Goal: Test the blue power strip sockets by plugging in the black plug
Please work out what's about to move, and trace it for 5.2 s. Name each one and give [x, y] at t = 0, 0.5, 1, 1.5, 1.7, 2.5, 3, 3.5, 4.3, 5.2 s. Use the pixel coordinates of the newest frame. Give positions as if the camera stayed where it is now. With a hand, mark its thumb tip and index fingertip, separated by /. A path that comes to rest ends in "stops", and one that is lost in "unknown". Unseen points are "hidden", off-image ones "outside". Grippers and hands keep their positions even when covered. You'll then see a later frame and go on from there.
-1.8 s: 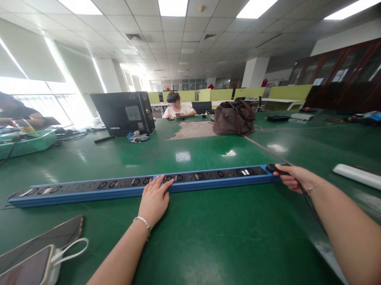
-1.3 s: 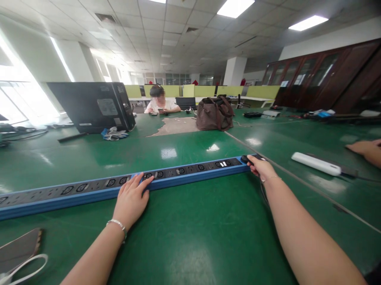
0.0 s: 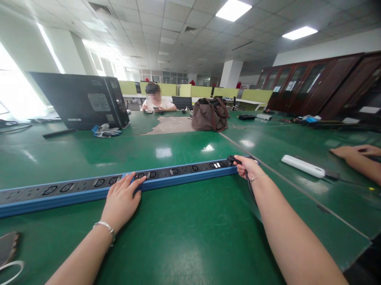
black plug with cord: [232, 159] [231, 160] [231, 161] [231, 162] [231, 162] [250, 149] [208, 163] [204, 166] [204, 167] [209, 156]
right hand: [236, 157]/[236, 162] [234, 158]/[236, 163] [234, 159]/[234, 165] [234, 159]/[235, 167] [234, 160]/[236, 167] [252, 149]/[250, 160] [212, 160]/[212, 168] [209, 163]/[209, 170] [207, 162]/[208, 171] [212, 154]/[212, 167]

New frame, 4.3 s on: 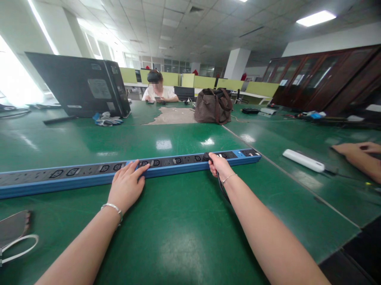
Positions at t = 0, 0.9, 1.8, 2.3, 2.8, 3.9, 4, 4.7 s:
black plug with cord: [207, 157] [212, 146] [168, 158] stops
left hand: [142, 175]/[147, 165] [141, 175]/[147, 165] [142, 175]/[149, 165] [142, 175]/[148, 165] [144, 175]/[149, 165] [152, 179]/[158, 168] [152, 179]/[158, 168] [163, 168]/[166, 175]
right hand: [209, 153]/[210, 161] [215, 145]/[215, 157] [173, 155]/[170, 163] [168, 157]/[164, 164] [166, 155]/[164, 165] [168, 157]/[163, 172] [169, 157]/[164, 172] [189, 162]/[186, 158]

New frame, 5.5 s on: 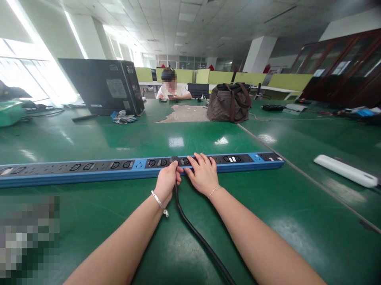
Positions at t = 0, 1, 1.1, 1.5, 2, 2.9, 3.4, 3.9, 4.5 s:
black plug with cord: [175, 161] [129, 155] [134, 159] [137, 162] stops
left hand: [176, 161]/[182, 171] [129, 154]/[126, 163] [130, 156]/[127, 166] [134, 159]/[131, 170] [137, 162]/[135, 174] [128, 161]/[131, 169] [129, 164]/[134, 160] stops

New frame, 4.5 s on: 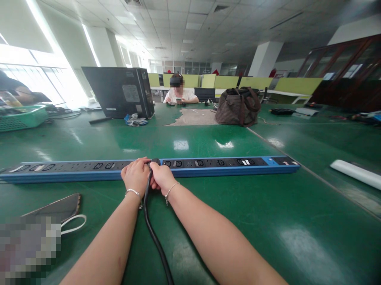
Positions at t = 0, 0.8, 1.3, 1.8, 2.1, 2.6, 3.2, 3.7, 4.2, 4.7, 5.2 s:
black plug with cord: [155, 162] [134, 160] [184, 152] [192, 158] [190, 160] stops
right hand: [150, 165]/[148, 176] [129, 165]/[125, 181] [183, 152]/[182, 160] [194, 156]/[194, 163] [189, 159]/[189, 167] [188, 160]/[186, 167] [188, 163]/[187, 172] stops

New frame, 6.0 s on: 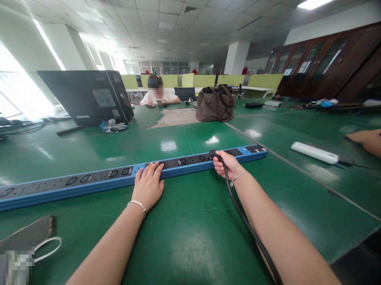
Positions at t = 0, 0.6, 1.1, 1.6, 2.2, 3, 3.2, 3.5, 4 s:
black plug with cord: [213, 154] [211, 156] [211, 156] [211, 156] [227, 139] [241, 150] [240, 150] stops
right hand: [216, 153]/[218, 159] [213, 155]/[217, 162] [214, 154]/[216, 162] [214, 154]/[216, 162] [230, 139]/[232, 152] [244, 149]/[248, 156] [243, 148]/[248, 154] [242, 149]/[248, 153] [240, 150]/[244, 155]

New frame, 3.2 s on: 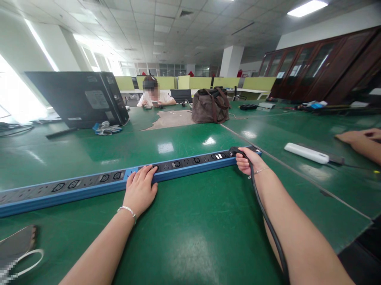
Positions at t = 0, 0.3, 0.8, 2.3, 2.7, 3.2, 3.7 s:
black plug with cord: [234, 151] [234, 151] [231, 152] [252, 133] [252, 143] [241, 150] [239, 150]
right hand: [237, 150]/[242, 156] [236, 150]/[242, 155] [234, 151]/[238, 156] [254, 138]/[251, 145] [257, 143]/[255, 149] [245, 150]/[245, 154] [243, 149]/[245, 154]

